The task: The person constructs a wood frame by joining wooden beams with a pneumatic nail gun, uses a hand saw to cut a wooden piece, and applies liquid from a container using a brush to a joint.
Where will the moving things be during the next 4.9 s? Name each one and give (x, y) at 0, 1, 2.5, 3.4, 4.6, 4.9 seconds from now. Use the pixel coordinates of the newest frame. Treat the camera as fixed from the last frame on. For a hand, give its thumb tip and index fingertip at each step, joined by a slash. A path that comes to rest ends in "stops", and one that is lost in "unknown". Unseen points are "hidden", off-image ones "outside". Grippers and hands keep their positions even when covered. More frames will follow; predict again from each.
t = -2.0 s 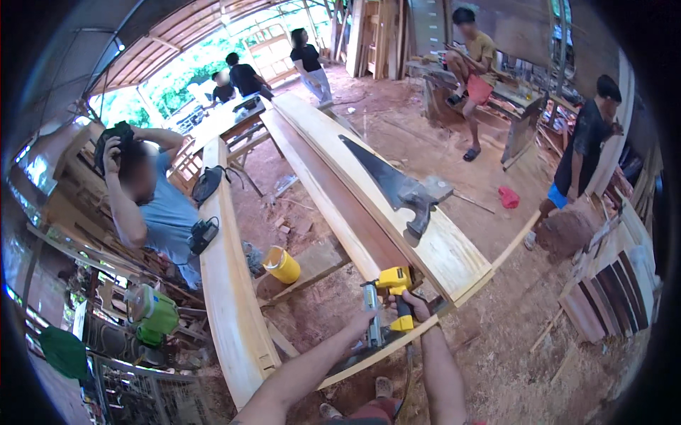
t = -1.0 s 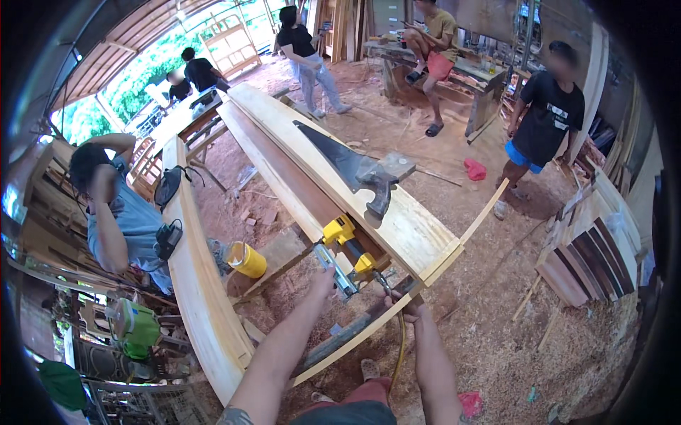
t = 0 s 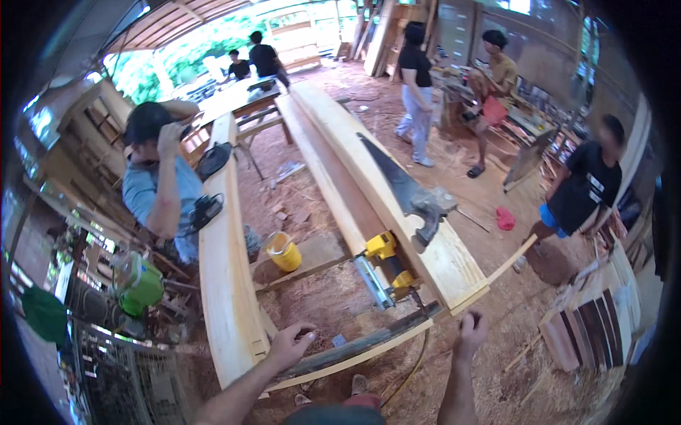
hand saw with dark handle: (406, 191) (442, 194) outside outside outside outside
left hand: (314, 333)/(314, 325) (234, 353)/(235, 349) (267, 351)/(242, 322) (270, 345)/(246, 318) (264, 343)/(244, 317) (269, 340)/(248, 317)
right hand: (468, 313)/(468, 310) (462, 245)/(460, 248) outside outside outside outside

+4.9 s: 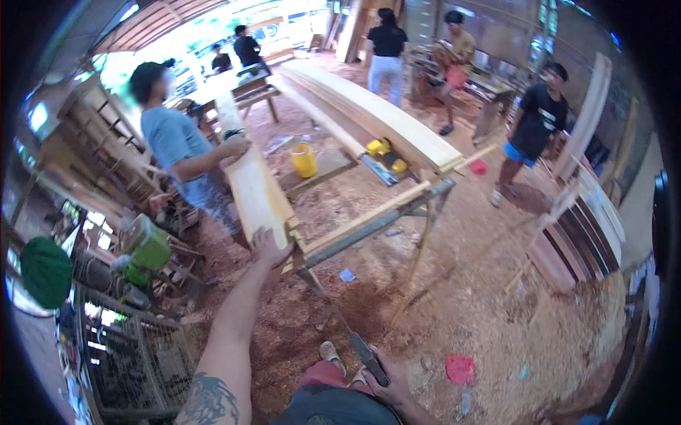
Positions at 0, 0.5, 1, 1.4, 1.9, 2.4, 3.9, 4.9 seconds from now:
left hand: (288, 242)/(267, 227) (264, 245)/(260, 256) (254, 250)/(256, 260) (264, 250)/(266, 261) (267, 248)/(261, 253) (297, 246)/(281, 235) stops
right hand: (362, 373)/(372, 346) (369, 369)/(378, 343) (371, 369)/(380, 342) (380, 369)/(389, 343) (377, 369)/(387, 344) (376, 370)/(385, 345) (373, 373)/(383, 347) (371, 373)/(380, 347)

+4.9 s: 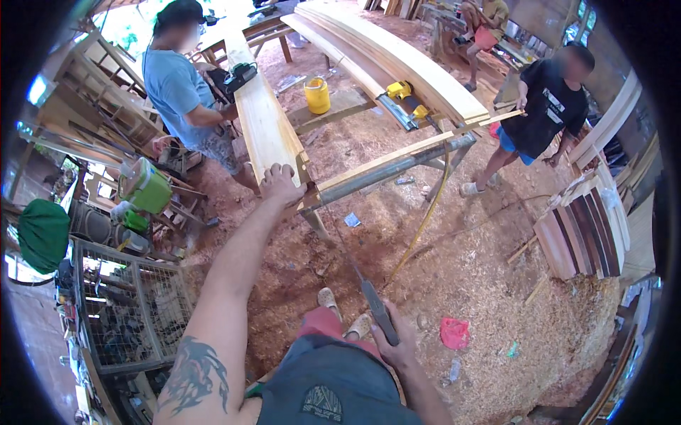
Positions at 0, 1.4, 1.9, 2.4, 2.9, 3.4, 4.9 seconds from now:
hand saw with dark handle: (350, 258) (341, 246) (339, 241) (337, 231) (337, 234) (341, 244) (357, 275)
right hand: (374, 328)/(387, 301) (364, 313)/(377, 288) (358, 305)/(370, 279) (355, 293)/(368, 267) (358, 296)/(370, 270) (361, 304)/(374, 278) (377, 341)/(392, 316)

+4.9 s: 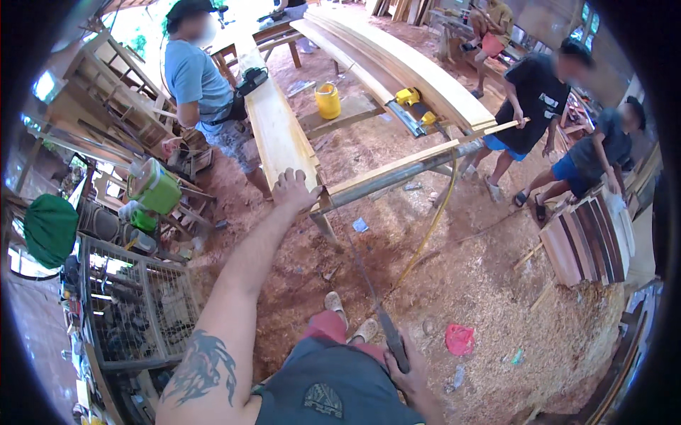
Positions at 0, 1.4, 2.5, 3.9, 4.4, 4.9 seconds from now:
hand saw with dark handle: (366, 278) (390, 215) (377, 63) (369, 68) stops
left hand: (319, 187)/(300, 172) (278, 299)/(275, 300) (274, 264)/(275, 270) (271, 289)/(275, 295) (290, 231)/(281, 224) (305, 244)/(284, 221)
right hand: (384, 344)/(400, 319) (392, 273)/(406, 251) (389, 84)/(395, 77) (388, 80)/(395, 73) (360, 206)/(358, 196) (345, 231)/(344, 202)

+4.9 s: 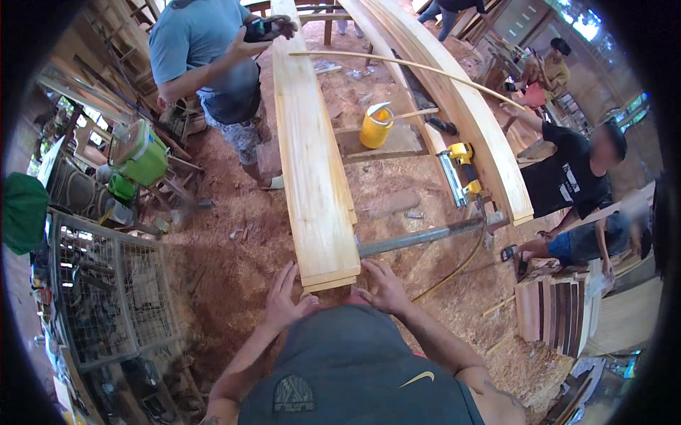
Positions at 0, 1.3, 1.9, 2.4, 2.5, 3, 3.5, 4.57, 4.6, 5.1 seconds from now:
stack of long pale wooden planks: (304, 127) (302, 96) (299, 84) (299, 86) (298, 85) (298, 83) (299, 82) (300, 86) stops
left hand: (315, 296)/(294, 262) (313, 258)/(293, 230) (305, 230)/(283, 204) (304, 225)/(285, 200) (302, 224)/(283, 199) (299, 213)/(282, 189) (306, 231)/(283, 209) (314, 261)/(294, 232) (314, 261)/(293, 232) (314, 259)/(286, 230)
right hand: (359, 288)/(365, 257) (357, 249)/(356, 224) (347, 222)/(347, 195) (346, 218)/(346, 190) (345, 216)/(345, 188) (342, 206)/(342, 178) (351, 195)/(349, 190) (343, 207)/(343, 217) (343, 207)/(343, 217) (347, 213)/(349, 215)

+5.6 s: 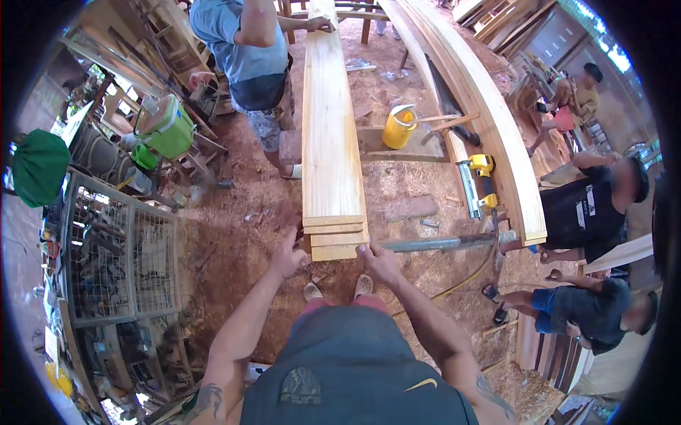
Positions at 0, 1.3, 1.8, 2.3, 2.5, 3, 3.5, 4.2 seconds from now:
stack of long pale wooden planks: (328, 98) (316, 134) stops
left hand: (301, 249)/(299, 221) (283, 254)/(288, 248) (283, 259)/(286, 254) (273, 276)/(270, 275) (264, 275)/(261, 273) (267, 284)/(264, 284) (258, 292)/(256, 294) (263, 283)/(261, 283)
right hand: (360, 243)/(366, 251) (388, 293)/(393, 270) (320, 298)/(309, 278) (323, 296)/(318, 275) (386, 289)/(392, 272) (310, 300)/(302, 282) (317, 296)/(311, 278) (354, 293)/(353, 272)

